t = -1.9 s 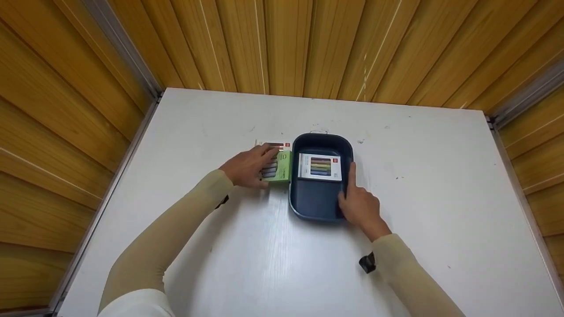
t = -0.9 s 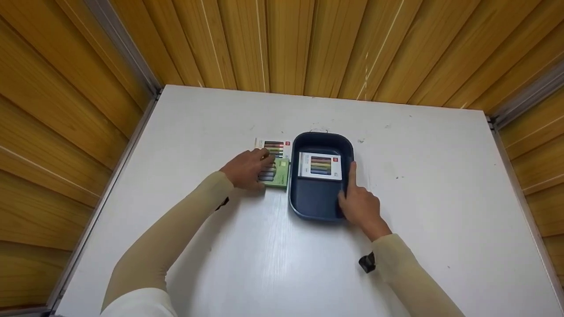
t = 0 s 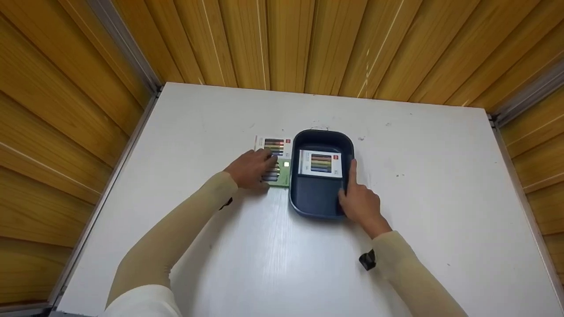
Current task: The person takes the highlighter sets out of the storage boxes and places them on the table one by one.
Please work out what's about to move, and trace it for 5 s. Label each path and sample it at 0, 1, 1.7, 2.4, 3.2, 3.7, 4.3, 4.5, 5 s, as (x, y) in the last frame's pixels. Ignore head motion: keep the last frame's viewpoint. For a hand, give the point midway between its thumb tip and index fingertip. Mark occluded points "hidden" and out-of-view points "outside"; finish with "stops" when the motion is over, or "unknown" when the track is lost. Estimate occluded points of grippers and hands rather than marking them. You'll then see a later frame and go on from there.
left hand: (276, 175) (286, 167) (299, 161) (309, 162) (321, 168) stops

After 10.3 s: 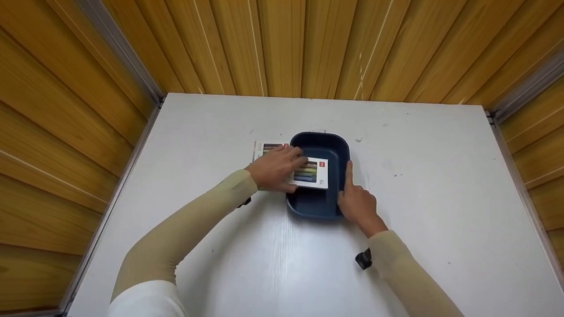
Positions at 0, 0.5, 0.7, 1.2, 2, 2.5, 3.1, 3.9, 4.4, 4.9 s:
white highlighter set box: (304, 172) (302, 171) (299, 171) (297, 173) (290, 175) (284, 179) (276, 180) (267, 185) (267, 196) (268, 201)
left hand: (307, 177) (304, 177) (302, 177) (300, 178) (294, 180) (287, 183) (280, 186) (271, 190) (271, 201) (272, 204)

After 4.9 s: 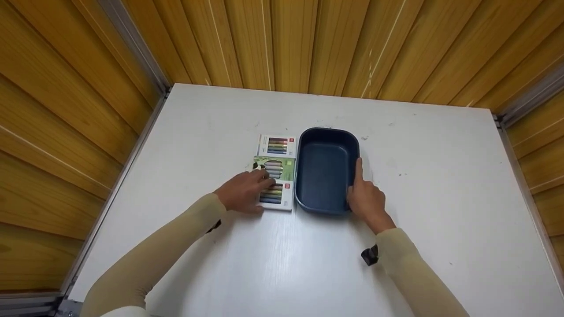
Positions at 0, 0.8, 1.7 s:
left hand: (275, 198) (281, 182) (284, 177)

